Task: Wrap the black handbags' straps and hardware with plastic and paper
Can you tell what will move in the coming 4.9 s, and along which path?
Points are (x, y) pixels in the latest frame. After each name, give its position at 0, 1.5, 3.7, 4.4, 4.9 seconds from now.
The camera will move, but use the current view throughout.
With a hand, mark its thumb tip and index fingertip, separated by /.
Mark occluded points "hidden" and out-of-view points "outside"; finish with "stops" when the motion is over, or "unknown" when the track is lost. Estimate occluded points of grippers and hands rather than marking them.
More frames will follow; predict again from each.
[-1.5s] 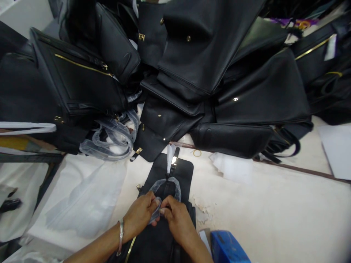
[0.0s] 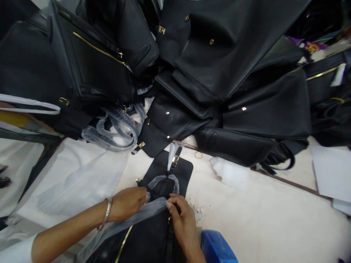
black handbag with gold zipper: (149, 230) (147, 237) (149, 236) (150, 233) (154, 204)
plastic-wrapped bag straps: (145, 212) (144, 212) (140, 213) (145, 206) (142, 196)
right hand: (171, 204)/(168, 206) (177, 196)/(173, 194) (163, 186)/(159, 186) (167, 216)/(154, 197) (160, 208)/(150, 195)

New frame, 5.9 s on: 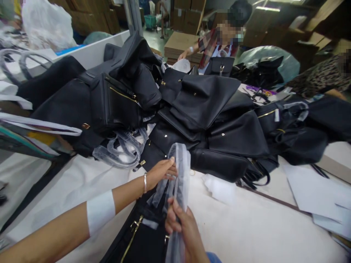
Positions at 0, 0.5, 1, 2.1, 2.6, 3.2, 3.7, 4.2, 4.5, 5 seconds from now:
black handbag with gold zipper: (149, 237) (152, 239) (150, 243) (164, 260) (173, 205) stops
plastic-wrapped bag straps: (178, 172) (177, 156) (174, 160) stops
small white wrapping paper sheet: hidden hidden hidden hidden (228, 195) (231, 195) (233, 195) (278, 241) (282, 262) outside
left hand: (174, 161)/(176, 169) (154, 204)/(157, 204) (148, 207)/(150, 207) unknown
right hand: (177, 200)/(169, 201) (183, 185)/(187, 178) (169, 216)/(164, 215) unknown

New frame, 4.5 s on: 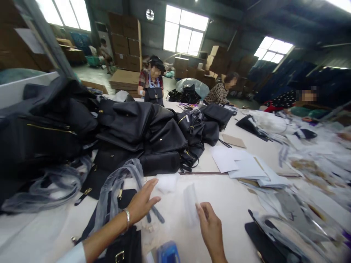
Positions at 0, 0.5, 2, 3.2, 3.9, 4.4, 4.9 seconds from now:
black handbag with gold zipper: (116, 247) (116, 247) outside outside outside outside outside
small white wrapping paper sheet: (191, 205) outside (102, 260) outside outside outside outside
left hand: (159, 196)/(159, 180) outside outside outside outside outside outside
right hand: (198, 208)/(199, 214) outside/(118, 231) (100, 261)/(112, 242) outside outside/(70, 262) outside outside

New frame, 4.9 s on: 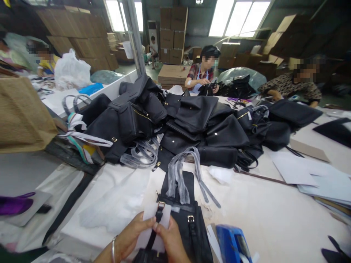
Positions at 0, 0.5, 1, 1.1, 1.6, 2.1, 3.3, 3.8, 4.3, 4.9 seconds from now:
black handbag with gold zipper: (184, 226) (168, 248) (169, 246) (170, 245) (172, 243) (170, 245) (175, 244) (172, 237) (182, 214) (176, 221)
small white wrapping paper sheet: (156, 226) (153, 226) (154, 227) (154, 226) (156, 224) (159, 226) (161, 228) (160, 222) (159, 219) (161, 216)
left hand: (155, 214)/(162, 208) (157, 214)/(164, 207) (159, 215)/(166, 206) (160, 215)/(167, 206) (160, 219)/(168, 209) (159, 219)/(164, 208) (162, 220)/(169, 213) (160, 216)/(166, 213) (160, 212)/(168, 225) (164, 213)/(169, 222)
right hand: (155, 224)/(156, 210) (164, 210)/(161, 203) (164, 208)/(162, 201) (163, 208)/(163, 201) (165, 208)/(164, 209) (173, 209)/(167, 202) (166, 210)/(167, 212) (174, 214)/(166, 207) (164, 208)/(163, 216) (167, 206)/(166, 213)

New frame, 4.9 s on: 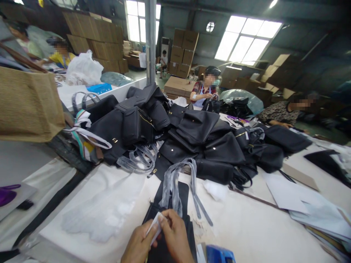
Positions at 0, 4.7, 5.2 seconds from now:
right hand: (163, 216)/(160, 223) outside outside

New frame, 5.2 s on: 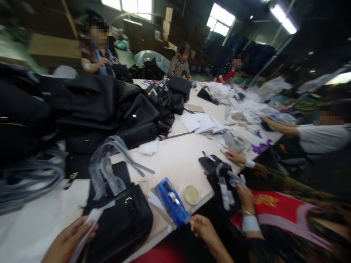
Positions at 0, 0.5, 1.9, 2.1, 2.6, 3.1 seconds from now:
black handbag with gold zipper: hidden (104, 235) (98, 224) (95, 230) (94, 233) (101, 237)
small white wrapping paper sheet: hidden (80, 237) (81, 227) (73, 237) (62, 245) (66, 242)

